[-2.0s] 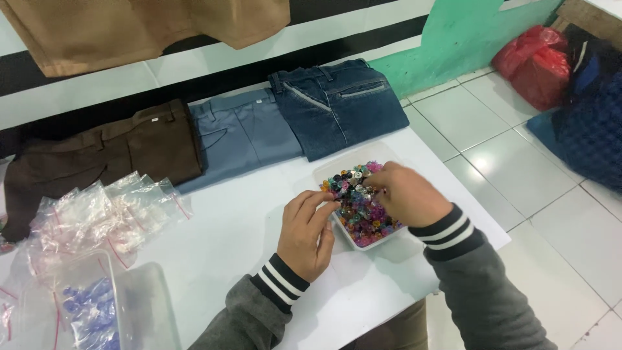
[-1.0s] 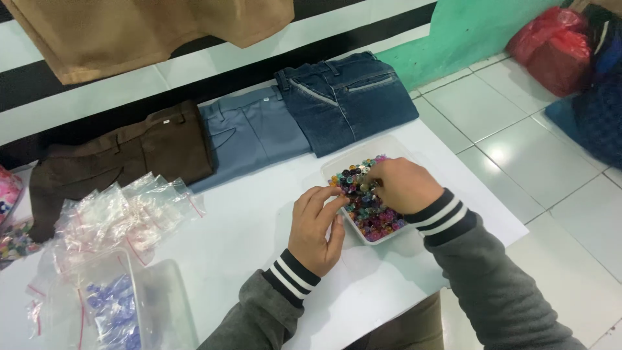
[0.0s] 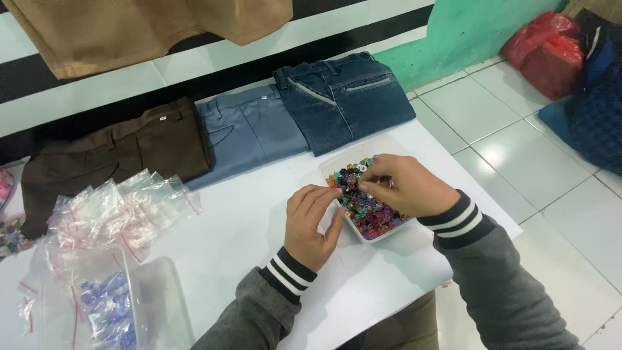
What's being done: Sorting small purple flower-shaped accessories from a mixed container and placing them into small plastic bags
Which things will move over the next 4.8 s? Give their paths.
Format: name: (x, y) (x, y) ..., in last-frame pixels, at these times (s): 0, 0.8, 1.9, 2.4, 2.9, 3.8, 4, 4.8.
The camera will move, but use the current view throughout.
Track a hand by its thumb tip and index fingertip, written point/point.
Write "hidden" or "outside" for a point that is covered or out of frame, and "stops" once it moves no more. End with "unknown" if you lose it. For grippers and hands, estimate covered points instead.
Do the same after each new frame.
small purple flower-shaped button: hidden hidden (339, 197) (262, 210) (235, 217) hidden hidden hidden
left hand: (341, 208)/(343, 191) (338, 208)/(341, 198) (332, 210)/(333, 202) (258, 223)/(257, 216) (235, 224)/(234, 214) (257, 219)/(260, 206) (268, 222)/(271, 210) (237, 219)/(232, 208)
right hand: (362, 184)/(360, 182) (386, 199)/(383, 188) (338, 203)/(331, 192) (263, 215)/(251, 208) (243, 215)/(230, 205) (293, 197)/(286, 196) (371, 178)/(362, 173) (334, 200)/(324, 189)

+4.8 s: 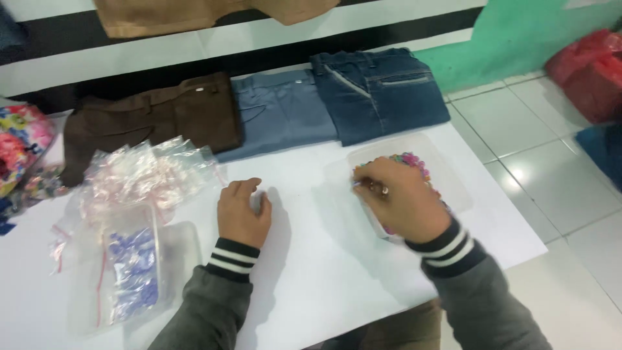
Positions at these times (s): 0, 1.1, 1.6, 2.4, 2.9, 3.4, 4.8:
small purple flower-shaped button: (356, 183) (264, 192) (270, 195) stops
left hand: (262, 196)/(258, 184) (259, 199)/(259, 189) (260, 206)/(253, 188) (360, 260)/(365, 240) (390, 186)/(406, 163) (383, 182)/(387, 166) (363, 181)/(372, 173)
right hand: (362, 190)/(353, 177) (272, 199)/(266, 190) (275, 203)/(274, 185) (397, 259)/(382, 242) (423, 203)/(416, 203) (441, 185)/(425, 170) (407, 181)/(391, 174)

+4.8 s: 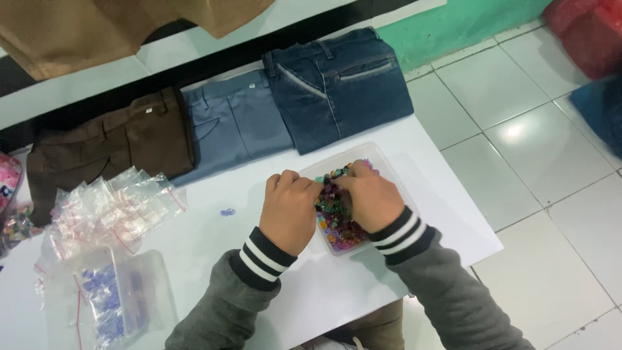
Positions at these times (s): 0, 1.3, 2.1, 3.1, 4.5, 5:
small purple flower-shaped button: hidden hidden hidden hidden (282, 220) (231, 227)
left hand: (307, 201)/(317, 191) (313, 196)/(317, 186) (314, 212)/(320, 197) (323, 202)/(326, 192) (275, 233)/(275, 227) (222, 238)/(222, 233)
right hand: (353, 196)/(339, 188) (323, 224)/(326, 212) (344, 200)/(337, 196) (348, 198)/(339, 191) (286, 236)/(279, 230) (229, 236)/(226, 232)

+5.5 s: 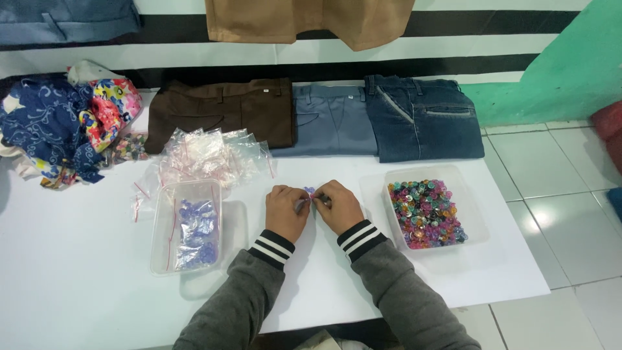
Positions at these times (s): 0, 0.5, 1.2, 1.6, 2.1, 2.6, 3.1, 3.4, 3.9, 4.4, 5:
small purple flower-shaped button: hidden hidden hidden hidden (452, 202) (352, 203) (313, 196) (309, 198) stops
left hand: (307, 203)/(308, 199) (308, 204)/(309, 197) (417, 228)/(424, 221) (425, 222)/(423, 224) (438, 208)/(445, 201) (318, 201)/(318, 192) (303, 201)/(302, 197) (302, 201)/(303, 198) (301, 197)/(302, 191) (298, 206)/(299, 199) (305, 203)/(303, 196)
right hand: (316, 200)/(315, 197) (318, 198)/(315, 195) (459, 215)/(456, 208) (454, 232)/(448, 226) (462, 211)/(453, 197) (356, 211)/(349, 200) (319, 198)/(314, 196) (316, 198)/(312, 194) (319, 197)/(315, 190) (325, 209)/(324, 199) (319, 209)/(311, 197)

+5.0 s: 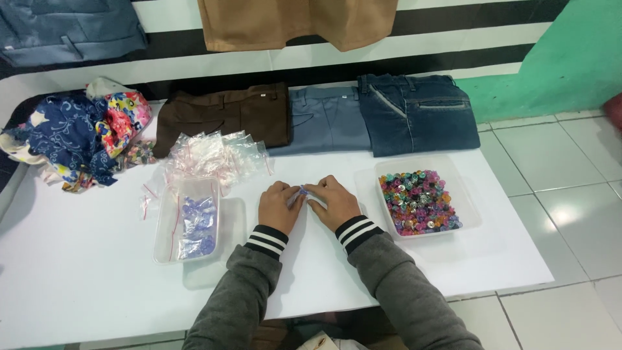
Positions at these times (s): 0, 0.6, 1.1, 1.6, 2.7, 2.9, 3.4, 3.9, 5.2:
left hand: (301, 196)/(299, 190) (301, 198)/(298, 192) (313, 199)/(315, 184) (394, 199)/(403, 190) (399, 187)/(404, 183) (395, 184)/(403, 182) (394, 186)/(404, 182) (400, 187)/(409, 182) (400, 173)/(406, 169)
right hand: (312, 199)/(304, 189) (310, 200)/(305, 191) (316, 204)/(313, 191) (406, 208)/(400, 193) (422, 207)/(419, 206) (431, 195)/(419, 190) (434, 188)/(426, 179) (426, 193)/(418, 188) (410, 197)/(405, 190)

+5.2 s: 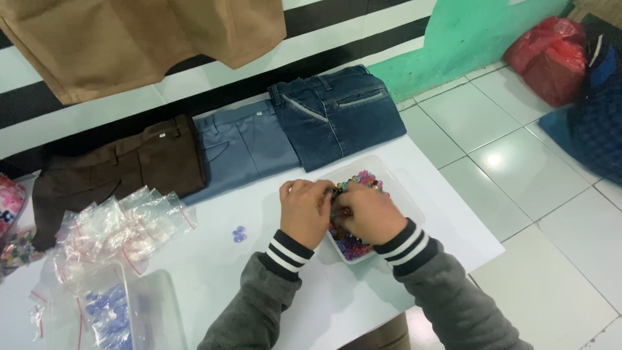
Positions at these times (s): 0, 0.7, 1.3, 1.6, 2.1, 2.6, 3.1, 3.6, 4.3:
small purple flower-shaped button: hidden hidden hidden hidden hidden hidden hidden (348, 185) (269, 234)
left hand: (328, 195)/(332, 188) (330, 200)/(335, 194) (328, 202)/(334, 196) (329, 203)/(334, 197) (333, 204)/(338, 196) (339, 204)/(343, 188) (339, 198)/(340, 189) (336, 196)/(337, 187) (261, 247)/(266, 236)
right hand: (345, 218)/(338, 211) (348, 218)/(349, 210) (361, 208)/(354, 203) (379, 188)/(371, 186) (368, 198)/(359, 195) (360, 195)/(351, 180) (353, 193)/(350, 183) (357, 194)/(352, 188) (272, 237)/(266, 231)

